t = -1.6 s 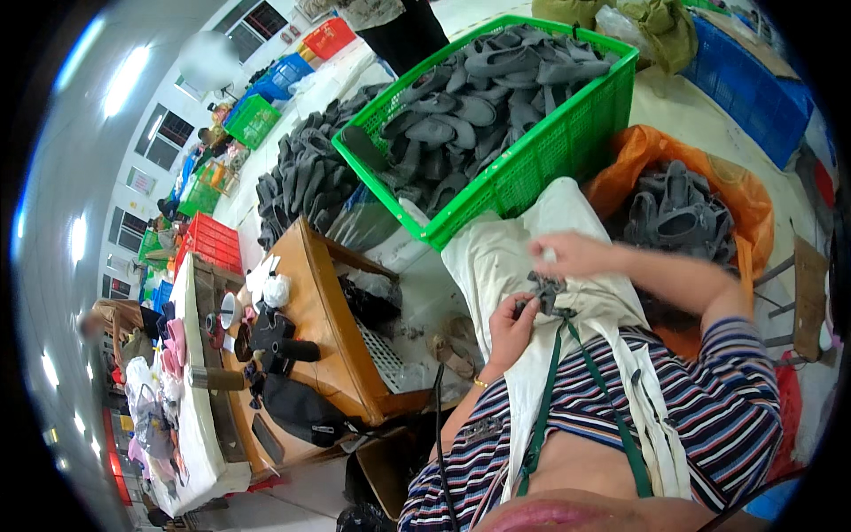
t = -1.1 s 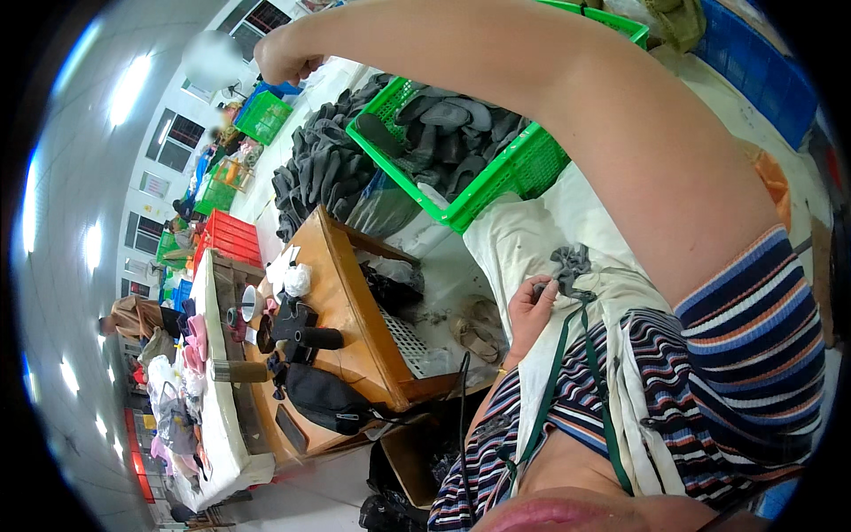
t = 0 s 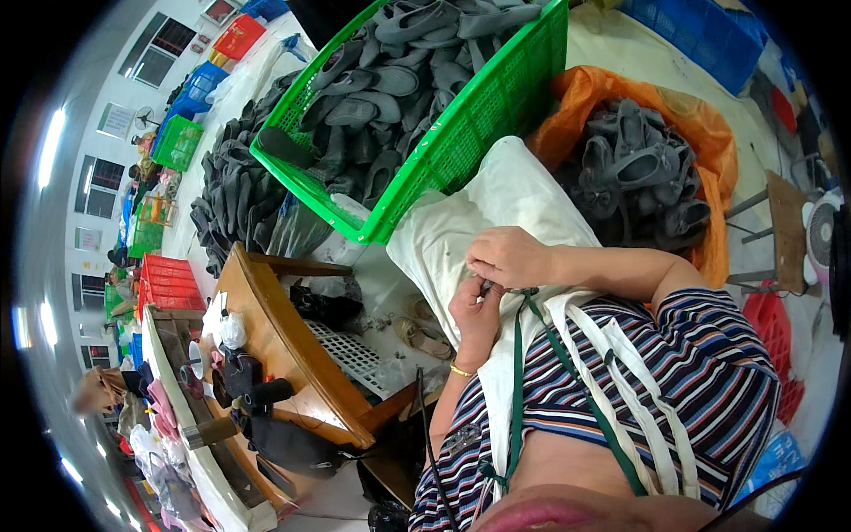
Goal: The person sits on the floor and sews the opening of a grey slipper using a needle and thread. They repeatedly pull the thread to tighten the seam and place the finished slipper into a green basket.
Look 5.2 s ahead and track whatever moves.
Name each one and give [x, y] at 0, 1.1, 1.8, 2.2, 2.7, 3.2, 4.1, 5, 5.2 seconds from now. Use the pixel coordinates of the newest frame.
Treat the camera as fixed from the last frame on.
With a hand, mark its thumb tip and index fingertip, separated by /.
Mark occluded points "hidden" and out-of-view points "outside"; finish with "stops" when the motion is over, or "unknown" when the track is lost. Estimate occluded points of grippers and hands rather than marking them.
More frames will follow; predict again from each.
grey fabric slipper: hidden hidden [372, 173] [372, 173] [399, 180] [401, 179] [382, 214] [471, 336] [463, 324]
small grey fabric bow: [485, 286] [457, 257] [466, 200] [462, 96] [471, 115] [477, 120] [479, 116] [433, 279] [433, 241]
sewing needle with thread: [473, 271] [516, 148] [471, 187] [447, 102] [458, 118] [468, 107] [477, 99] [445, 270] [451, 232]
left hand: [498, 281]/[492, 276] [456, 257]/[451, 253] [459, 207]/[462, 203] [388, 145]/[391, 149] [406, 189]/[392, 191] [409, 184]/[409, 187] [418, 254]/[405, 213] [469, 321]/[475, 322] [462, 318]/[468, 324]
right hand: [478, 268]/[476, 262] [528, 128]/[523, 137] [475, 201]/[479, 195] [451, 102]/[462, 95] [462, 118]/[475, 112] [471, 121]/[483, 117] [484, 99]/[481, 110] [451, 276]/[450, 263] [450, 245]/[455, 236]

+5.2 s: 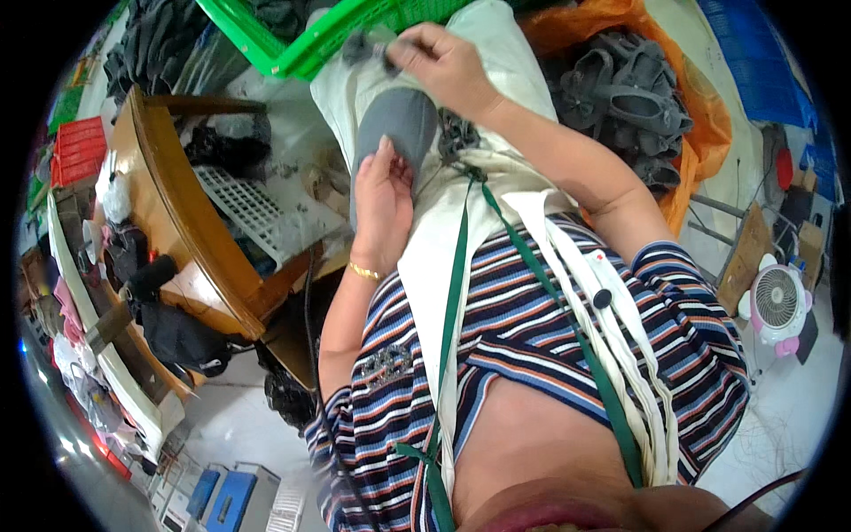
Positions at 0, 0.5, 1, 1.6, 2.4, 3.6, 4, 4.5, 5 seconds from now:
small grey fabric bow: [372, 51] [396, 159] [399, 153] [399, 155] [401, 158] [401, 157] [406, 159] [401, 157] [409, 159]
sewing needle with thread: [396, 44] [420, 130] [453, 117] [414, 132] [416, 136] [416, 136] [417, 136] [415, 135] [411, 128]
left hand: [385, 145]/[391, 153] [389, 132]/[395, 128] [393, 129]/[394, 124] [397, 133]/[398, 131] [397, 135]/[400, 133] [397, 135]/[396, 131] [402, 136]/[402, 132] [395, 135]/[398, 133] [408, 138]/[407, 130]
right hand: [393, 56]/[399, 51] [428, 139]/[425, 132] [460, 120]/[456, 122] [427, 136]/[422, 134] [425, 141]/[425, 139] [431, 141]/[424, 136] [426, 140]/[424, 141] [425, 142]/[422, 135] [417, 131]/[418, 125]

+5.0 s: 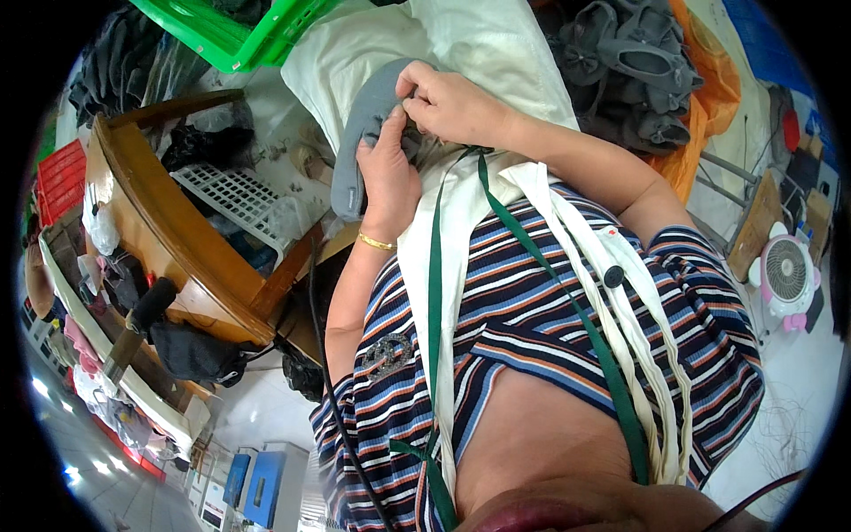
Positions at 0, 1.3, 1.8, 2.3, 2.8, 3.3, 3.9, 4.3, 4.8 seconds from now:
grey fabric slipper: [370, 126] [427, 80] [428, 81] [425, 76] [424, 75] [424, 75] [419, 75] stops
small grey fabric bow: [403, 136] [434, 105] [422, 105] [431, 109] [432, 110] [433, 110] [443, 114] [445, 107] [454, 107]
sewing needle with thread: [402, 101] [537, 38] [489, 66] [444, 104] [444, 110] [444, 110] [453, 114] [452, 114] [460, 116]
left hand: [400, 113]/[398, 103] [432, 119]/[424, 99] [418, 113]/[426, 112] [421, 114]/[434, 115] [421, 113]/[434, 114] [421, 113]/[431, 113] [433, 117]/[435, 114] [442, 118]/[440, 111] [451, 116]/[445, 110]
right hand: [409, 104]/[409, 96] [548, 24]/[554, 40] [498, 65]/[487, 66] [463, 111]/[452, 105] [465, 116]/[454, 110] [466, 116]/[454, 109] [458, 118]/[459, 126] [454, 118]/[457, 126] [462, 119]/[456, 118]

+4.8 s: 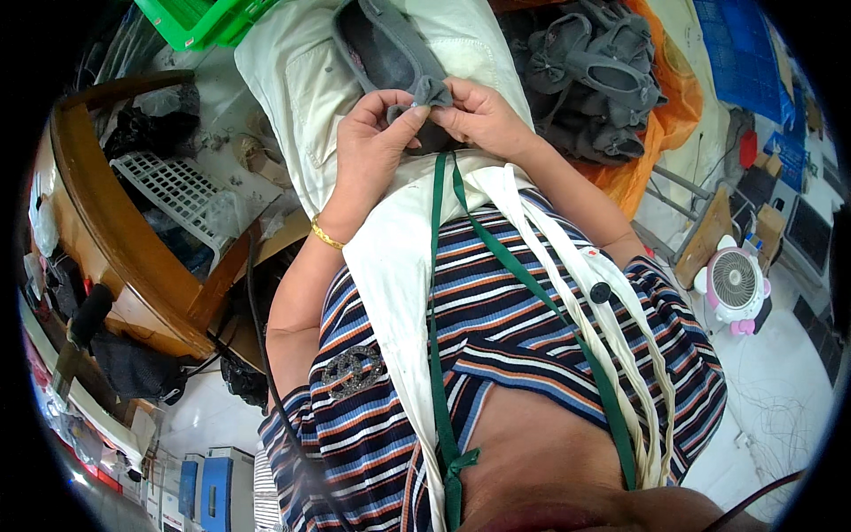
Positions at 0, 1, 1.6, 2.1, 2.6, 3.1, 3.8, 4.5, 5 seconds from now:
grey fabric slipper: [392, 63] [393, 63] [399, 51] [394, 53] [394, 73] [385, 68] [387, 80] [382, 82] [377, 87]
small grey fabric bow: [427, 100] [425, 102] [422, 106] [408, 93] [380, 110] [376, 115] [385, 147] [384, 142] [390, 146]
sewing needle with thread: [432, 110] [430, 113] [419, 92] [410, 75] [387, 105] [382, 102] [493, 71] [425, 88] [433, 95]
left hand: [424, 109]/[417, 102] [420, 112]/[413, 106] [428, 118]/[426, 110] [396, 105]/[392, 98] [388, 120]/[384, 108] [386, 122]/[380, 114] [372, 156]/[378, 142] [376, 153]/[380, 137] [365, 158]/[382, 142]
right hand: [434, 113]/[427, 112] [427, 113]/[425, 114] [428, 103]/[422, 101] [411, 85]/[405, 78] [397, 108]/[406, 101] [391, 106]/[398, 98] [504, 65]/[492, 84] [435, 90]/[422, 92] [444, 101]/[440, 95]

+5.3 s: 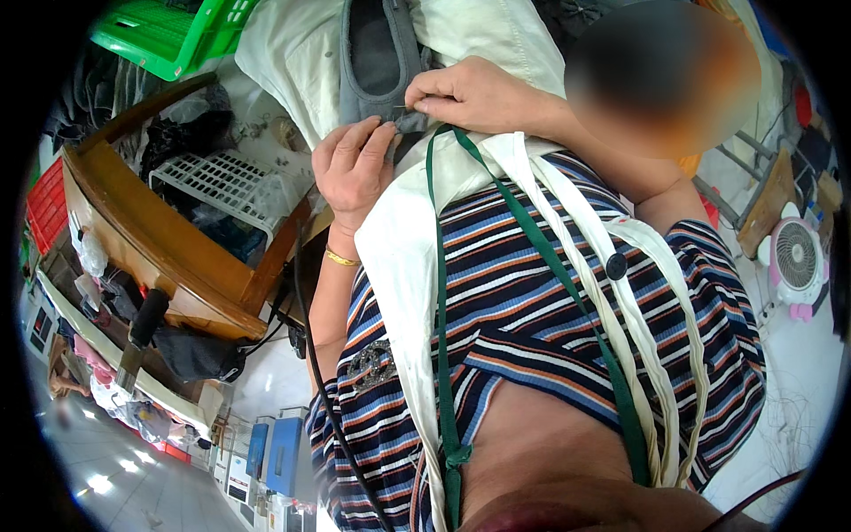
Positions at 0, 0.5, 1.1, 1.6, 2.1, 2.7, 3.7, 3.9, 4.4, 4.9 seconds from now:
sewing needle with thread: [404, 108] [403, 108] [393, 111] [392, 111] [371, 112] [405, 17] [401, 122] [401, 122] [389, 119] [384, 117]
right hand: [423, 106]/[415, 101] [422, 108]/[412, 104] [408, 108]/[402, 106] [404, 108]/[401, 104] [379, 109]/[384, 99] outside [421, 119]/[412, 120] [421, 120]/[413, 122] [401, 123]/[405, 114] [387, 116]/[398, 109]

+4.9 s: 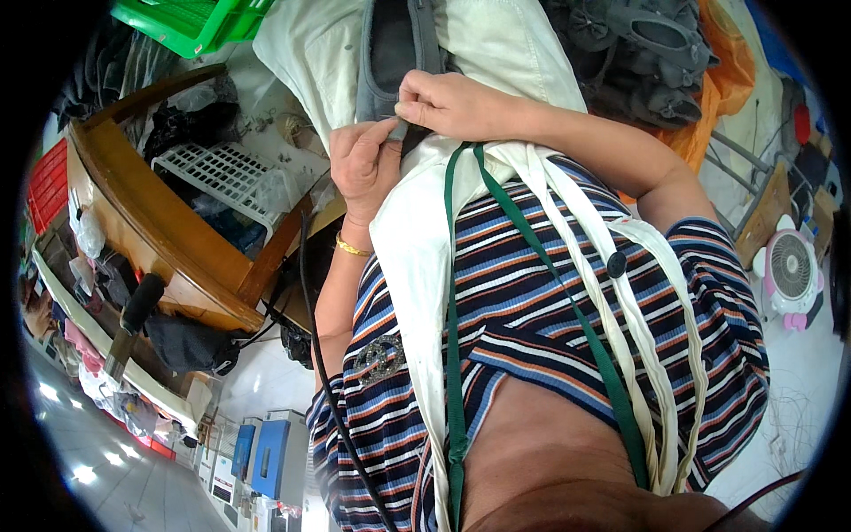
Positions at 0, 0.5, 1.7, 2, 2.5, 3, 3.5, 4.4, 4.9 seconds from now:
grey fabric slipper: [398, 64] [398, 55] [399, 88] [384, 106] [408, 69] [292, 95] [347, 78] [341, 98] [349, 100]
small grey fabric bow: [400, 125] [406, 130] [410, 121] [395, 122] [426, 110] [236, 99] [304, 57] [318, 86] [328, 87]
sewing needle with thread: [398, 113] [388, 112] [340, 34] [307, 31] outside outside outside [323, 77] [329, 83]
left hand: [397, 138]/[395, 124] [394, 140]/[402, 125] [393, 134]/[398, 117] [389, 133]/[398, 119] [425, 151]/[381, 146] [222, 83]/[209, 79] [273, 56]/[266, 65] [327, 97]/[311, 95] [331, 96]/[325, 95]
right hand: [401, 112]/[411, 106] [390, 112]/[398, 105] [339, 38]/[338, 64] [344, 21]/[345, 45] outside/[438, 4] outside [375, 3]/outside [337, 80]/[322, 71] [340, 83]/[332, 72]

